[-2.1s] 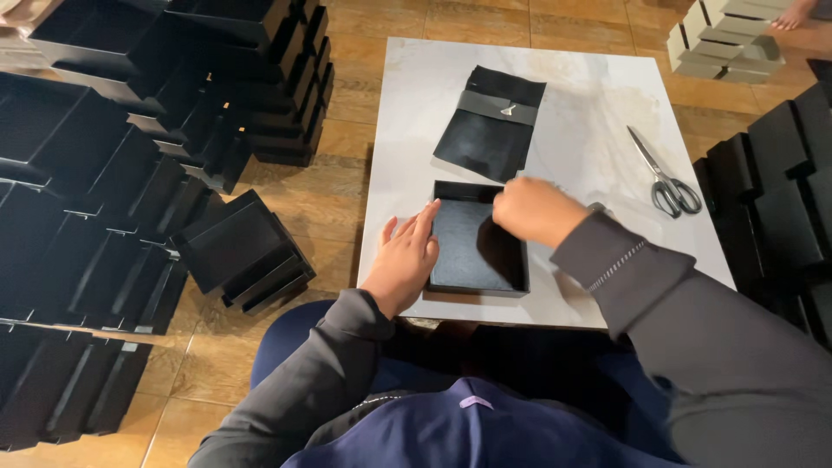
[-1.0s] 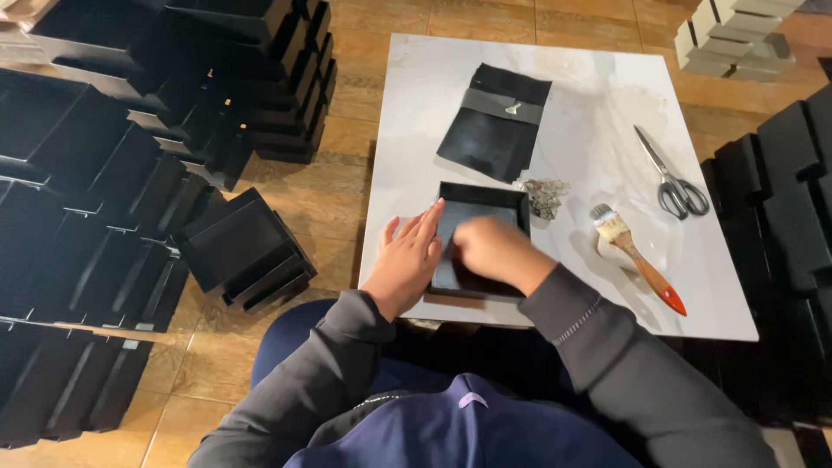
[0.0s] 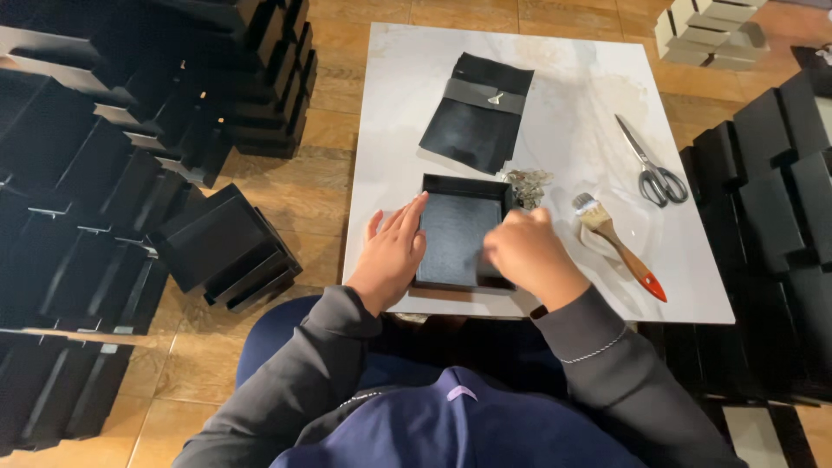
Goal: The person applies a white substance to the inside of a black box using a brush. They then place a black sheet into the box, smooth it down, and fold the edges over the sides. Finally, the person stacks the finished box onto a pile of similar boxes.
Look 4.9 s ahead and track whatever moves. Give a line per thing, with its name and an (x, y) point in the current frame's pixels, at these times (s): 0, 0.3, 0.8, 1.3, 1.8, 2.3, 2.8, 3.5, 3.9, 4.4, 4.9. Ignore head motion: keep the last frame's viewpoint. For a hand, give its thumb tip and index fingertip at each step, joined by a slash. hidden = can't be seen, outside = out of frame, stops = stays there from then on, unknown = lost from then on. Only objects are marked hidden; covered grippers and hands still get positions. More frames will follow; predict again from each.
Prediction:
black open box: (464, 234) (465, 238) (439, 215) (460, 246) stops
small grey scraper: hidden (492, 236) (572, 251) (449, 288) (470, 255) (490, 225) hidden hidden hidden hidden hidden
left hand: (422, 236)/(425, 197) (424, 203)/(432, 185) (398, 257)/(395, 215) (415, 241)/(417, 224) (412, 243)/(417, 228) (412, 243)/(420, 218) stops
right hand: (495, 256)/(494, 257) (494, 243)/(499, 239) (567, 262)/(571, 270) (464, 287)/(466, 290) (465, 287)/(473, 296) (504, 236)/(510, 242) (484, 259)/(483, 262) (449, 223)/(453, 235) (434, 247)/(437, 252) (456, 208)/(456, 211) (452, 229)/(455, 233)

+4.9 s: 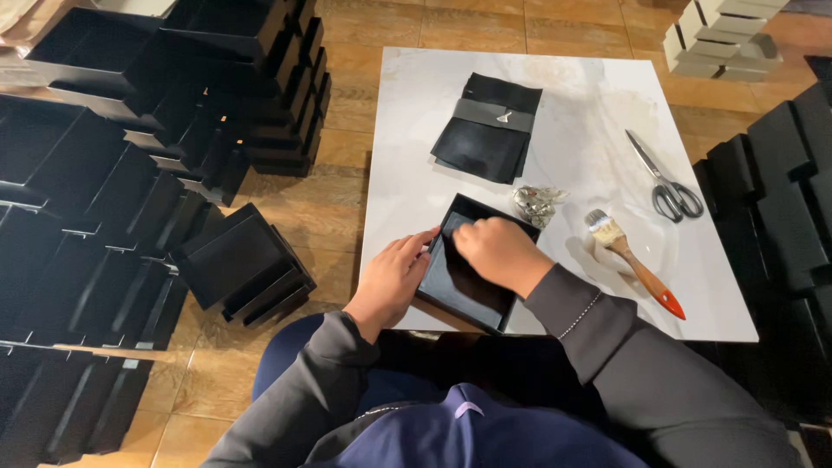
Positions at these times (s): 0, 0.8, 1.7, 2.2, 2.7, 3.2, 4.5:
right hand: (466, 244)/(469, 247) (508, 246)/(509, 256) (514, 250)/(526, 256) (485, 317)/(484, 315) (429, 271)/(432, 276) (475, 292)/(479, 297) (452, 274)/(453, 275)

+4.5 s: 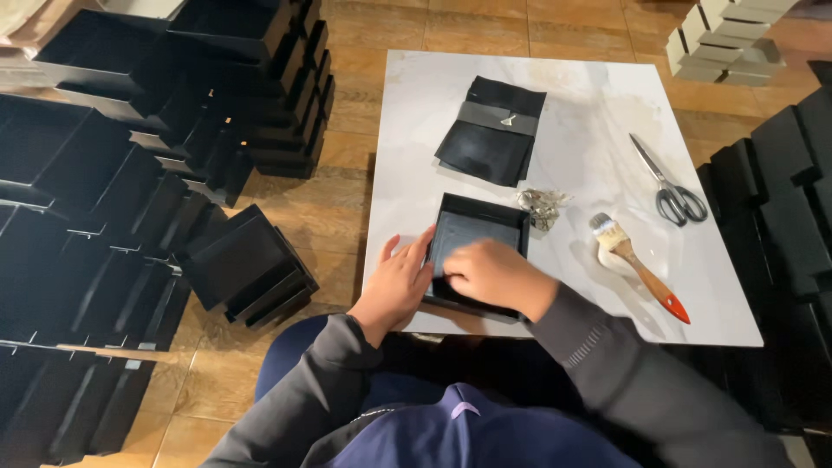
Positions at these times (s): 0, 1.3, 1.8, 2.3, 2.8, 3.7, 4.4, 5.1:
black open box: (478, 255) (474, 255) (472, 259) (475, 253) (474, 252) (470, 262) (492, 243) (508, 241)
crumpled patterned cloth: (542, 207) (460, 216) (478, 274) (468, 236) (474, 248) (485, 270) hidden hidden
left hand: (430, 268)/(432, 230) (424, 267)/(432, 231) (422, 265)/(433, 230) (427, 261)/(430, 226) (427, 258)/(432, 225) (414, 258)/(421, 249) (461, 236)/(474, 221) (475, 252)/(491, 244)
right hand: (456, 276)/(457, 277) (450, 233)/(454, 229) (491, 256)/(497, 263) (452, 261)/(459, 265) (447, 261)/(441, 261) (492, 273)/(484, 259) (476, 290)/(467, 282) (446, 297)/(448, 279)

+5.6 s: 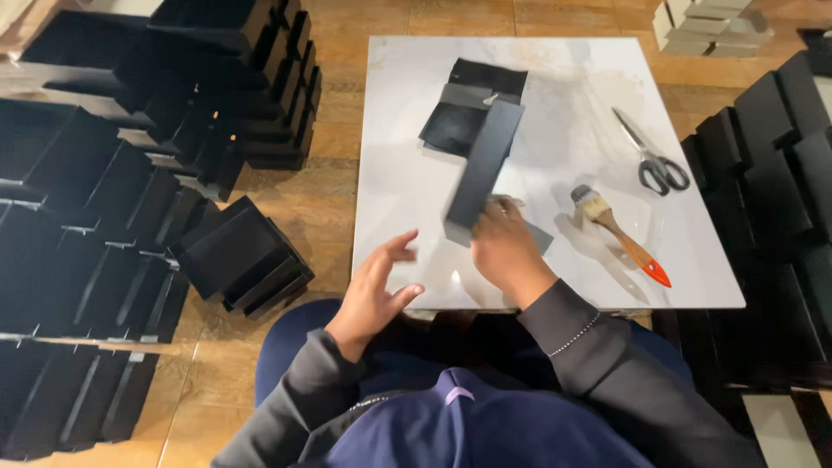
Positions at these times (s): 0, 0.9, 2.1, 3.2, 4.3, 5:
black open box: (484, 172) (467, 199) (439, 215) (230, 240) (241, 239) (222, 241)
crumpled patterned cloth: (504, 204) (484, 206) (527, 195) (537, 199) stops
left hand: (425, 284)/(416, 241) (445, 249)/(414, 195) (390, 236)/(383, 227) (196, 262)/(185, 254) (194, 282)/(191, 266) (178, 274)/(190, 276)
right hand: (479, 233)/(470, 229) (493, 223)/(487, 214) (523, 211)/(529, 185) (280, 241)/(280, 229) (308, 227)/(309, 225) (251, 221)/(280, 231)

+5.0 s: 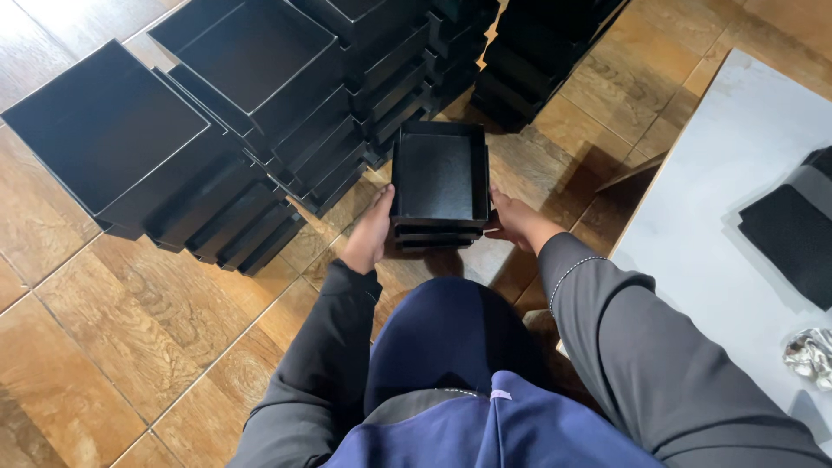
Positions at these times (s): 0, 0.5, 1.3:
left hand: (389, 185)/(386, 188) (393, 190)/(390, 190) (399, 206)/(398, 192)
right hand: (487, 181)/(491, 200) (488, 184)/(490, 197) (495, 201)/(487, 190)

